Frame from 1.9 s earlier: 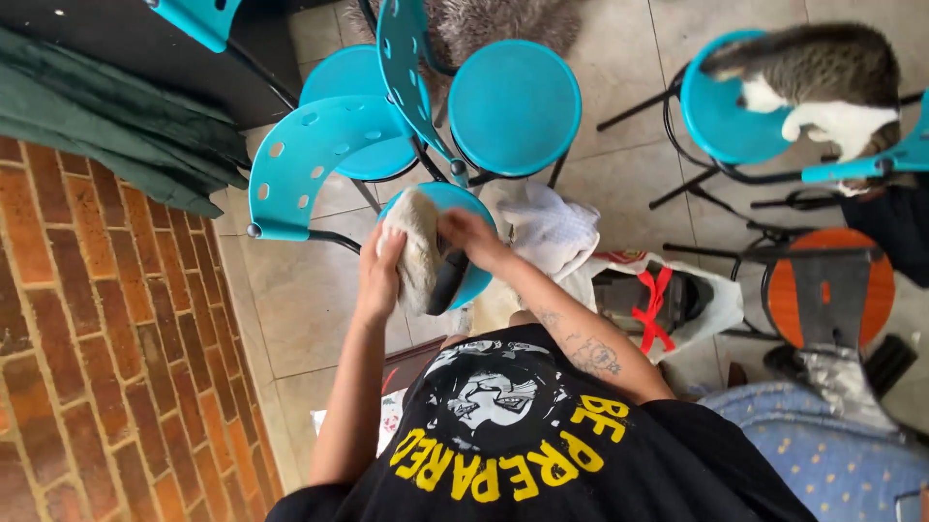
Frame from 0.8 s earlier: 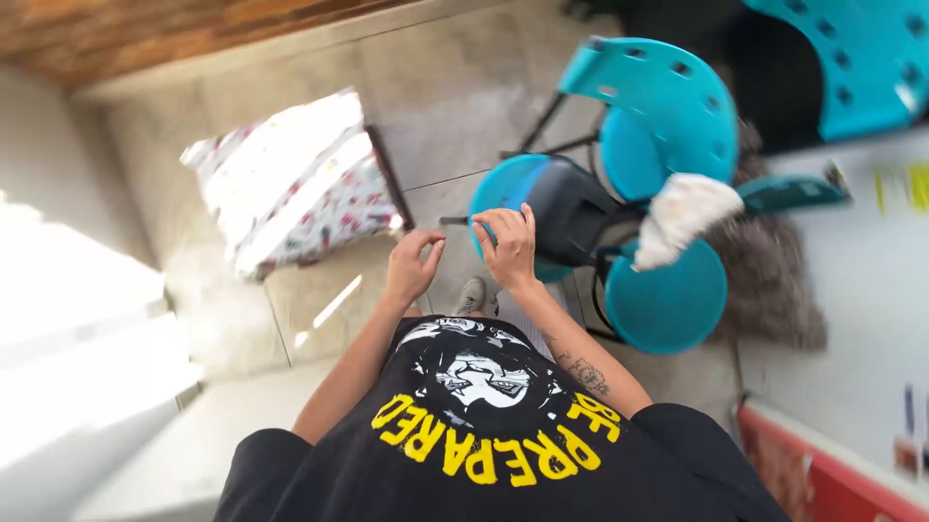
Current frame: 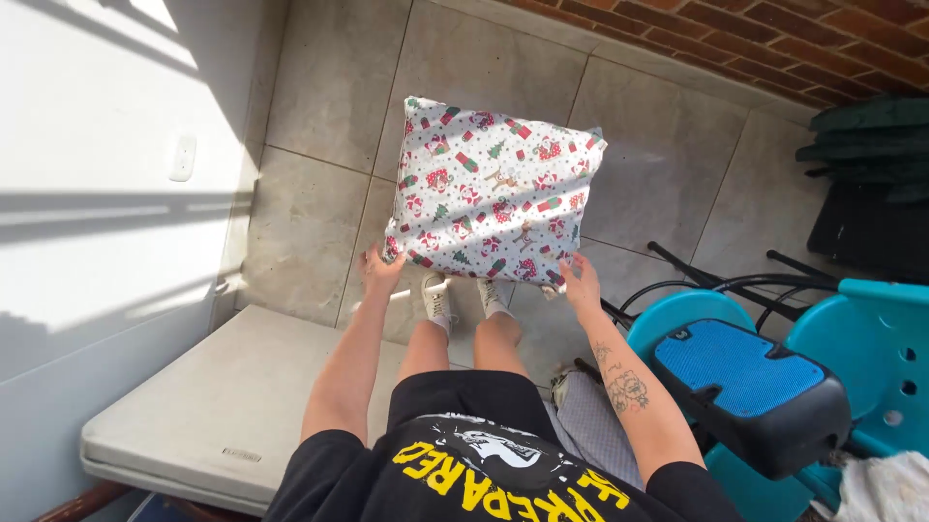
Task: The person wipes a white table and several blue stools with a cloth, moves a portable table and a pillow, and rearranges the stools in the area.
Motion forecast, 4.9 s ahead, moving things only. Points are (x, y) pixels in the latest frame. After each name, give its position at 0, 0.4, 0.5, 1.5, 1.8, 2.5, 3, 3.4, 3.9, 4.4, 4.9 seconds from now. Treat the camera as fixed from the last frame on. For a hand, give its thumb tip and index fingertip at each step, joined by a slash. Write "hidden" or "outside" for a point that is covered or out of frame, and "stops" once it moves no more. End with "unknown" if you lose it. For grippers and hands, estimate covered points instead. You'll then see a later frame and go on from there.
black and blue plastic case: (750, 394) (750, 394) (750, 394) (750, 394) (750, 394) (809, 449) (777, 435) (794, 438) (620, 380) (498, 298) (487, 258)
left hand: (404, 250)/(378, 245) (415, 227)/(413, 253) (416, 228)/(410, 253) (460, 269)/(435, 282) (634, 329)/(619, 320) outside (925, 518)/(902, 459) outside/(886, 477) (666, 500)/(607, 460) (479, 339)/(462, 342) (484, 271)/(466, 277)
right hand: (559, 259)/(572, 255) (535, 220)/(573, 223) (535, 221)/(574, 222) (557, 261)/(601, 251) (658, 344)/(676, 331) outside outside/(916, 518) outside (659, 491)/(676, 469) (484, 336)/(503, 323) (488, 260)/(502, 255)

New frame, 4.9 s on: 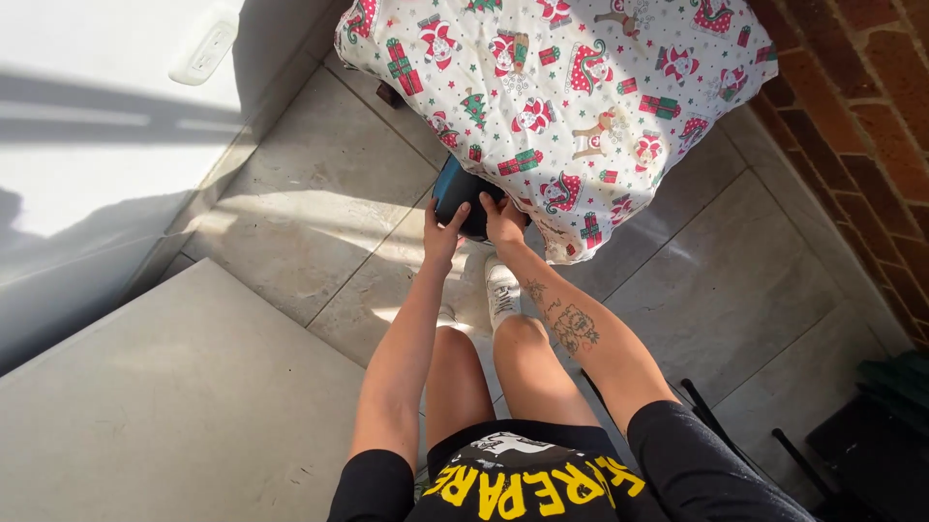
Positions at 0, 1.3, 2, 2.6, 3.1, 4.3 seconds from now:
Christmas-print pillow: (559, 101) (547, 87) (522, 163) stops
low dark wooden stool: (389, 96) (383, 116) (408, 181) stops
white folding table: (181, 413) (181, 413) (181, 413) (218, 459) (250, 442) (248, 391)
left hand: (474, 199)/(439, 198) (451, 255)/(442, 248) outside outside outside outside/(88, 475)
right hand: (482, 191)/(501, 197) (590, 193)/(657, 192) outside/(241, 514) outside outside outside/(265, 500)

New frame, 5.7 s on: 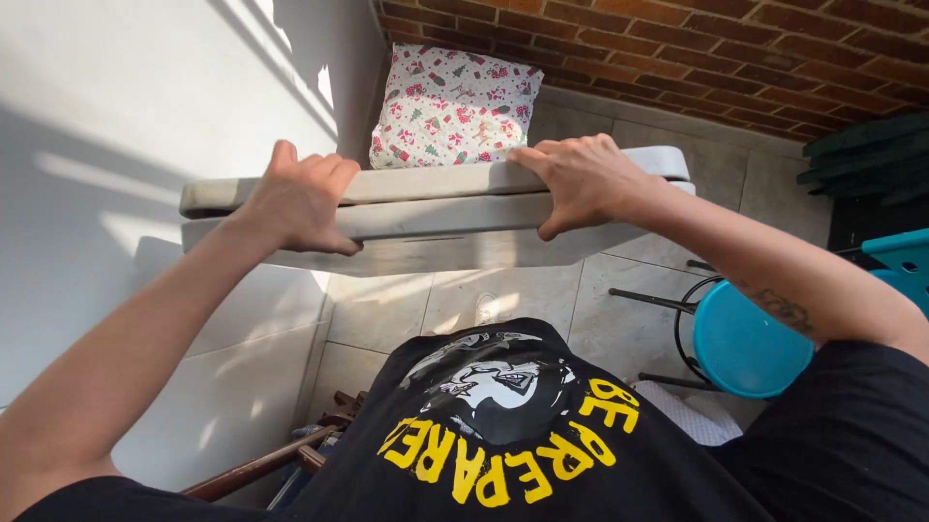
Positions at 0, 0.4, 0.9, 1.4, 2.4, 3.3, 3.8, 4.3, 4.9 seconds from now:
white folding table: (436, 210) (466, 50) (447, 91) (457, 154) (446, 154) (461, 77) (456, 77) (454, 60) (456, 85)
left hand: (348, 244)/(345, 179) (369, 109)/(361, 7) (367, 157)/(332, 96) (291, 186)/(299, 202) (336, 130)/(320, 160) (356, 118)/(332, 116) (377, 133)/(360, 175) (370, 120)/(353, 165) (457, 176)/(439, 171)
right hand: (543, 232)/(510, 155) (608, 109)/outside (538, 196)/(525, 130) (517, 262)/(509, 247) (568, 168)/(568, 193) (562, 111)/(572, 137) (542, 118)/(569, 132) (533, 103)/(557, 119) (539, 184)/(552, 190)

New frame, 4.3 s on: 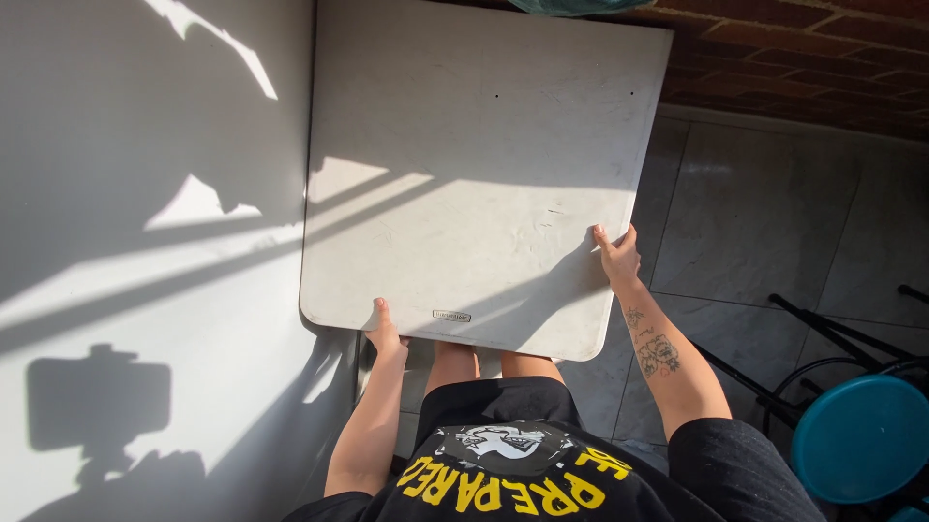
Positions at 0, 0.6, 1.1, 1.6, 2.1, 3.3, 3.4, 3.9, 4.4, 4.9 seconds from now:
white cleaning cloth: hidden hidden hidden outside outside outside outside (635, 366) (539, 274) (404, 194)
white folding table: (479, 177) (473, 204) stops
left hand: (379, 291)/(366, 328) (504, 363)/(477, 343) (731, 491)/(724, 468) outside outside outside outside (617, 342)/(587, 333) (572, 238)/(535, 241) (442, 178)/(412, 171)
right hand: (595, 223)/(625, 226) (613, 358)/(627, 347) outside outside outside outside (871, 511)/(874, 481) (660, 348)/(658, 288) (662, 181)/(652, 162) (628, 131)/(620, 121)

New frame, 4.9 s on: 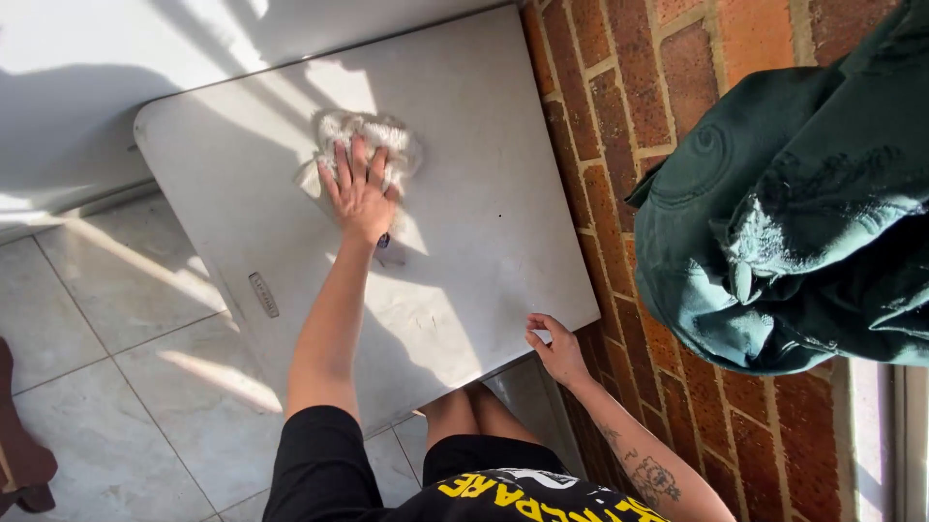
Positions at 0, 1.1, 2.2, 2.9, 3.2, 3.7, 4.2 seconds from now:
white cleaning cloth: (360, 160) (232, 201) (463, 322) (178, 183) (246, 315) (365, 503) outside
left hand: (394, 186)/(384, 153) (277, 200)/(237, 183) (482, 342)/(475, 318) (216, 180)/(168, 148) (275, 323)/(227, 301) (379, 502)/(350, 499) outside
right hand: (524, 331)/(526, 318) (523, 326)/(520, 322) (533, 340)/(529, 335) (462, 321)/(462, 319) (446, 359)/(445, 353) (417, 443)/(407, 435) outside

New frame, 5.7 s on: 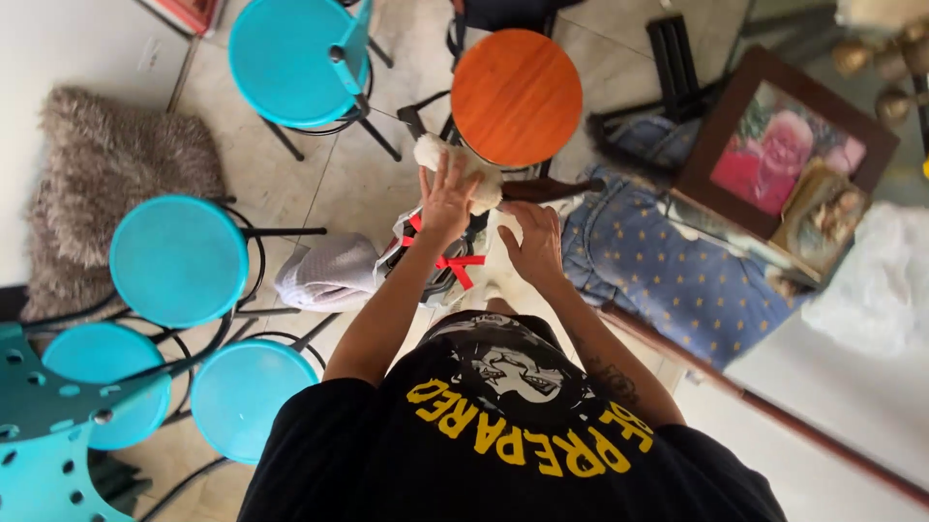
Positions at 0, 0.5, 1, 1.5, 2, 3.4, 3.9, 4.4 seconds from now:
teal chair with round seat: (253, 400) (253, 400) (253, 400) (252, 402) (267, 414) outside outside hidden
left hand: (471, 200)/(482, 175) (398, 304)/(396, 295) (284, 502)/(281, 497) outside outside outside outside outside
right hand: (494, 225)/(498, 206) (391, 300)/(378, 288) (270, 489)/(257, 488) outside/(199, 510) outside outside outside (19, 514)/(8, 509)

